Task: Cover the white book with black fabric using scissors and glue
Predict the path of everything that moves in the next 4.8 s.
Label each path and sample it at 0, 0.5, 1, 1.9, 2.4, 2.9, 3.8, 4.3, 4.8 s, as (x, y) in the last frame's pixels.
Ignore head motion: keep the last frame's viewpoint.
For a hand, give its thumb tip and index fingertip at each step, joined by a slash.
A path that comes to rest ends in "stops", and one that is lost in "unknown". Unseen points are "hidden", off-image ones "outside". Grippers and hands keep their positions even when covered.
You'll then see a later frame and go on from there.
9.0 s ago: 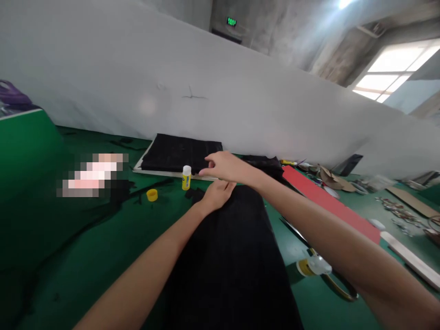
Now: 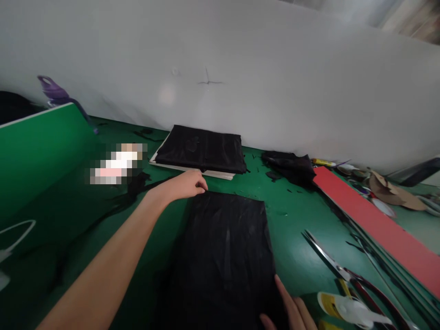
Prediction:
scissors with red and yellow handles: (345, 273) (345, 273) (345, 273) (345, 273) (345, 273) (345, 273) (347, 275) (355, 329) outside
left hand: (205, 189)/(207, 192) (207, 183)/(209, 186) (235, 198)/(234, 197) (260, 222)/(267, 205) (281, 246)/(282, 226) (284, 224)/(282, 206) outside outside outside

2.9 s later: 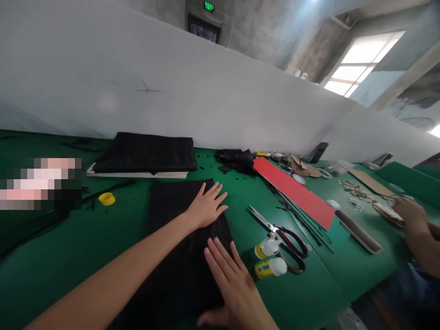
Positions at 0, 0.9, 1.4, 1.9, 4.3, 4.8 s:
scissors with red and yellow handles: (274, 229) (277, 233) (275, 265) outside outside (239, 297)
left hand: (228, 207)/(228, 194) outside outside outside unknown
right hand: (197, 320)/(205, 256) (285, 243)/(283, 238) unknown

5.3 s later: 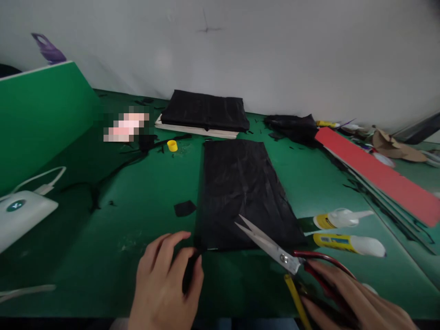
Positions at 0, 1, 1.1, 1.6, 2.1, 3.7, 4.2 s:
scissors with red and yellow handles: (289, 261) (252, 279) (254, 267) (248, 260) (249, 265) hidden hidden
small black fabric scrap: (188, 272) hidden hidden hidden hidden (173, 229) (173, 229)
left hand: (196, 258)/(195, 258) (175, 265)/(187, 246) (176, 267)/(190, 253) (175, 261)/(204, 246) (179, 263)/(206, 252) (259, 262)/(279, 227) unknown
right hand: (314, 292)/(308, 265) (303, 306)/(276, 273) (297, 290)/(275, 271) (274, 275)/(268, 271) (280, 281)/(269, 278) unknown

